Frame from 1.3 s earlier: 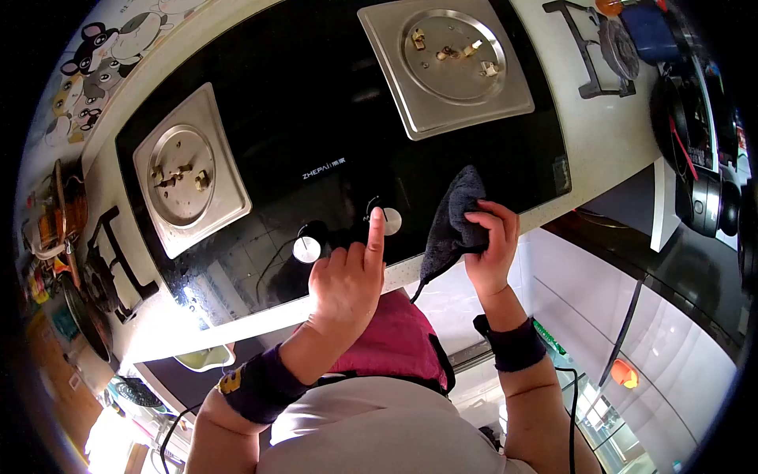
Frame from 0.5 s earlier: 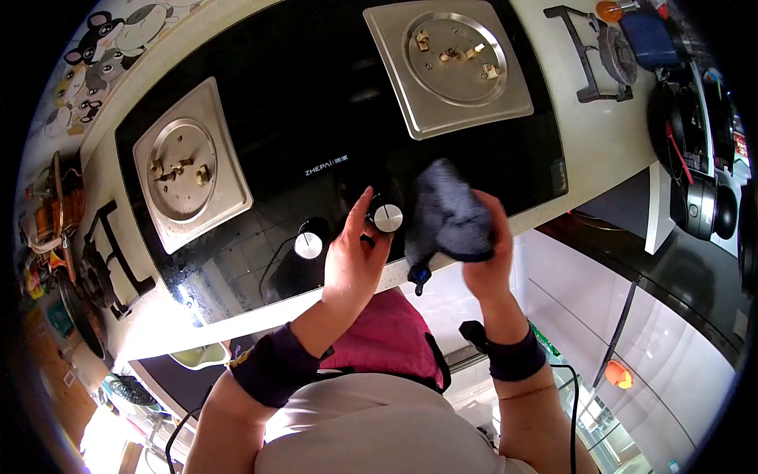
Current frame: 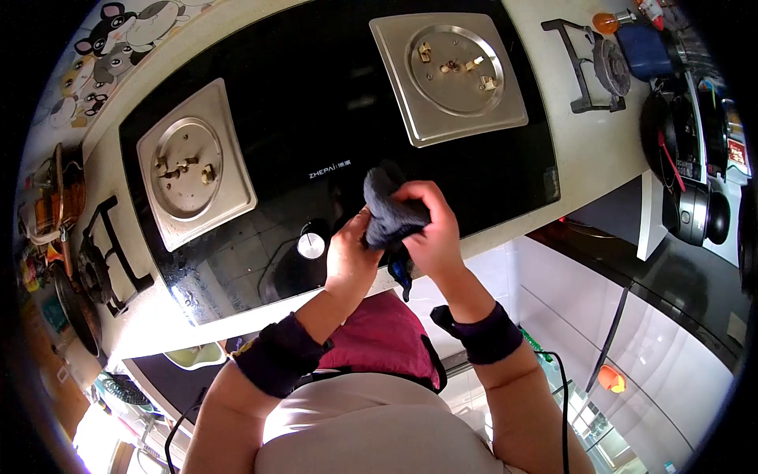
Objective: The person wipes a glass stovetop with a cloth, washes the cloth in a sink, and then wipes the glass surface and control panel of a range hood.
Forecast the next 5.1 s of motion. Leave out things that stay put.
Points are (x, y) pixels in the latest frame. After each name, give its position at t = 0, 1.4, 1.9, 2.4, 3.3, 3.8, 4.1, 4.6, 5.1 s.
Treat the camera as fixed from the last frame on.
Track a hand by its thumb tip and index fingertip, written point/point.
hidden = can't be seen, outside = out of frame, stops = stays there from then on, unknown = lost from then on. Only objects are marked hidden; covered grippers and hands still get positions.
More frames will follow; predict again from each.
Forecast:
dark gray and blue cleaning cloth: (391, 213) (412, 217) (429, 250) (424, 266) (309, 196) (397, 281) (435, 184) (349, 283) (423, 220)
left hand: (381, 237)/(381, 216) (382, 245)/(385, 204) (386, 237)/(384, 202) (361, 280)/(349, 231) (305, 337)/(300, 309) (281, 353)/(275, 330) (278, 346)/(276, 325) (288, 338)/(284, 319) (230, 322)/(224, 299)
right hand: (403, 225)/(401, 198) (418, 228)/(431, 199) (434, 248)/(424, 216) (433, 272)/(424, 240) (300, 218)/(310, 177) (422, 291)/(411, 267) (434, 200)/(447, 160) (323, 310)/(355, 279) (446, 233)/(443, 199)

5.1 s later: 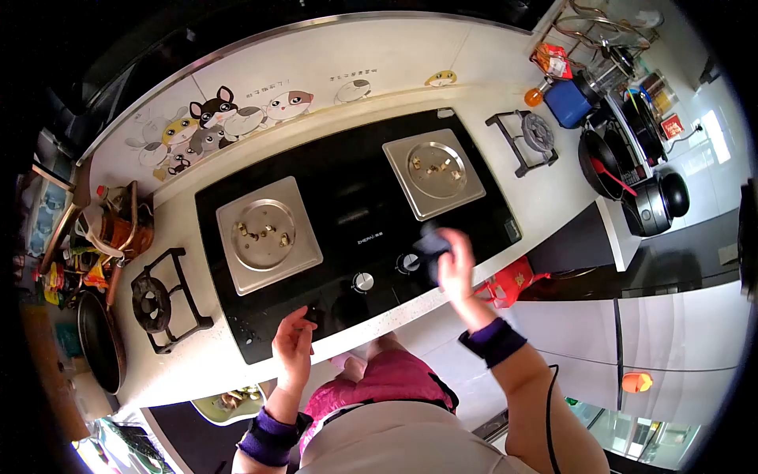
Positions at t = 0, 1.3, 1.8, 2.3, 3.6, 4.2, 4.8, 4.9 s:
dark gray and blue cleaning cloth: (431, 249) (299, 305) (240, 307) (230, 364) (214, 289) (205, 286) (230, 253) (240, 268)
left hand: (307, 328)/(306, 311) (264, 342)/(258, 327) (240, 391)/(232, 379) (230, 384)/(224, 372) (232, 361)/(227, 351) (235, 358)/(230, 347) (249, 345)/(244, 332) (248, 342)/(243, 329)
right hand: (445, 255)/(439, 233) (325, 323)/(307, 291) (249, 337)/(238, 301) (244, 377)/(233, 372) (232, 301)/(213, 293) (222, 296)/(203, 288) (247, 270)/(228, 251) (259, 277)/(241, 262)

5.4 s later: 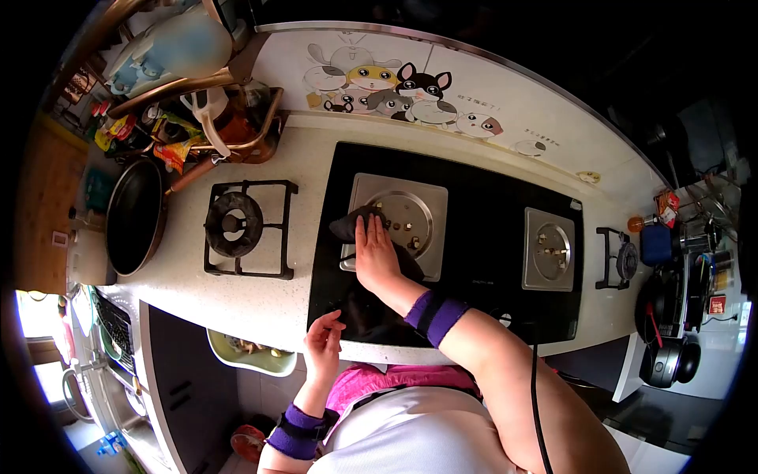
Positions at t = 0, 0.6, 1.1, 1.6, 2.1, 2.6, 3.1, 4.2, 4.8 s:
dark gray and blue cleaning cloth: (356, 224) (374, 243) (379, 255) (433, 260) (431, 229) (379, 211) (419, 232) (412, 238) (425, 232)
left hand: (336, 326)/(338, 313) (330, 332)/(332, 319) (330, 346)/(333, 334) (313, 348)/(313, 336) (326, 331)/(328, 318) (339, 321)/(340, 310) (356, 311)/(360, 298) (364, 300)/(368, 289) (367, 309)/(372, 296)
right hand: (365, 247)/(366, 219) (389, 260)/(389, 235) (394, 274)/(394, 252) (442, 248)/(434, 244) (445, 218)/(430, 216) (409, 214)/(383, 207) (437, 250)/(426, 242) (429, 235)/(412, 237) (450, 221)/(433, 219)

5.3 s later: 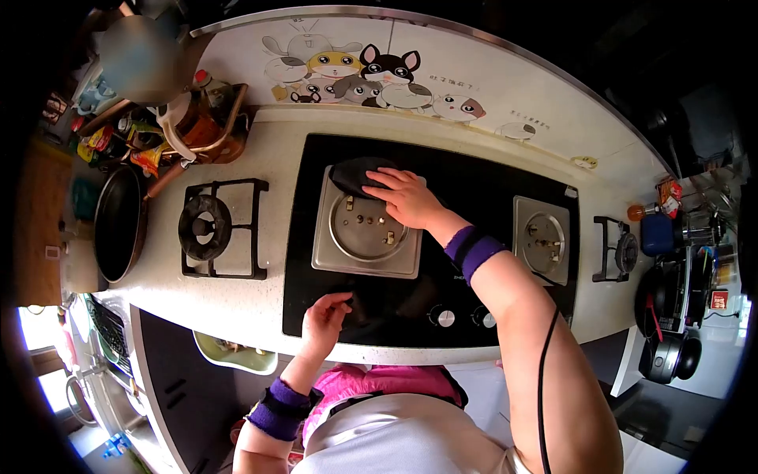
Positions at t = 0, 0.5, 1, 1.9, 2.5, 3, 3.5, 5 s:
dark gray and blue cleaning cloth: (359, 177) (422, 228) (316, 162) (455, 212) (424, 243) (383, 295) (405, 231) (395, 303)
left hand: (342, 308)/(348, 296) (334, 309)/(339, 297) (331, 301)/(336, 290) (344, 312)/(352, 302) (323, 329)/(330, 320) (308, 338)/(315, 329) (318, 333)/(324, 325) (284, 333)/(291, 324)
right hand: (390, 202)/(367, 189) (427, 208)/(417, 209) (333, 171)/(330, 163) (471, 190)/(473, 177) (411, 280)/(426, 244) (403, 304)/(400, 283) (404, 256)/(405, 232) (392, 328)/(399, 296)

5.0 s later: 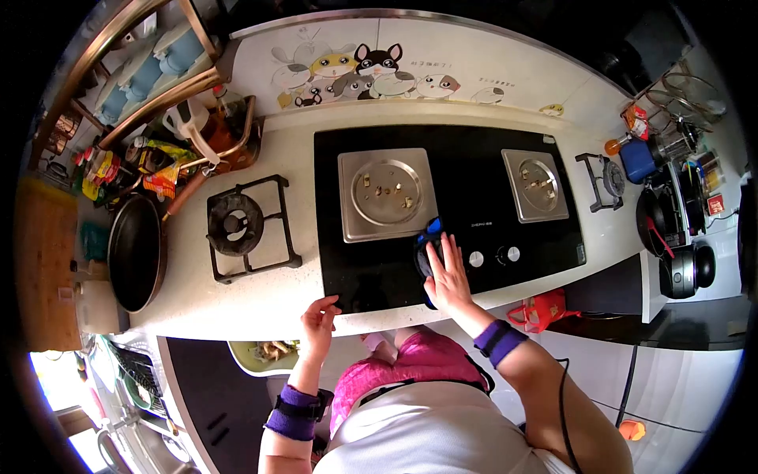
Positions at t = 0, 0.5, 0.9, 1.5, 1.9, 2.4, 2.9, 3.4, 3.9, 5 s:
dark gray and blue cleaning cloth: (429, 251) (312, 273) (300, 309) (443, 294) (343, 307) (288, 307) (304, 337) (430, 319) (305, 315) (147, 450)
left hand: (332, 307)/(336, 298) (305, 343)/(308, 334) (307, 356)/(311, 349) (332, 366)/(334, 357) (311, 378)/(313, 369) (259, 393)/(263, 387) (262, 397)/(267, 390) (273, 393)/(277, 386) (257, 402)/(260, 395) (153, 466)/(152, 451)
right hand: (431, 278)/(431, 241) (318, 309)/(312, 278) (318, 330)/(306, 317) (444, 318)/(442, 298) (353, 334)/(344, 311) (301, 331)/(288, 314) (312, 352)/(311, 345) (433, 311)/(440, 310) (305, 318)/(316, 319) (136, 443)/(142, 455)

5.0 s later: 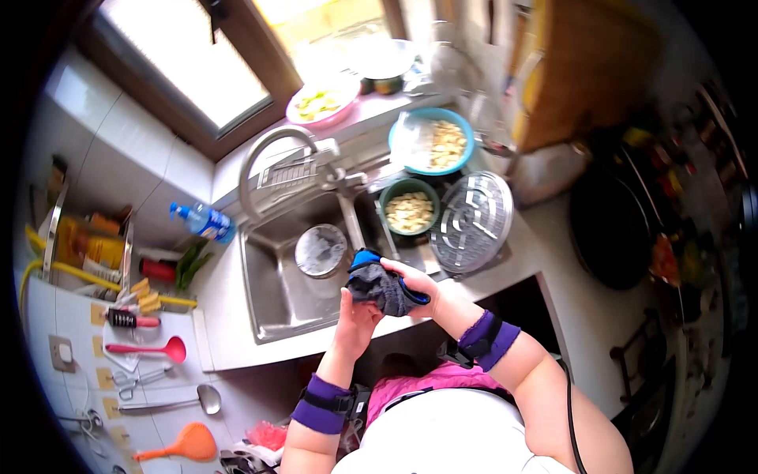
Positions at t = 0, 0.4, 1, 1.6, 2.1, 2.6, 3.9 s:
dark gray and blue cleaning cloth: (381, 286) (283, 270) (287, 250) (298, 230) (296, 227) (290, 229) (261, 225)
left hand: (340, 290)/(374, 286) (249, 268)/(270, 260) (262, 232)/(280, 233) (273, 213)/(293, 214) (273, 220)/(285, 217) (260, 222)/(272, 212) (237, 217)/(253, 208)
right hand: (383, 261)/(362, 275) (323, 249)/(309, 265) (350, 167)/(365, 170) (355, 162)/(363, 172) (344, 177)/(358, 172) (263, 229)/(273, 214) (270, 232)/(276, 232)

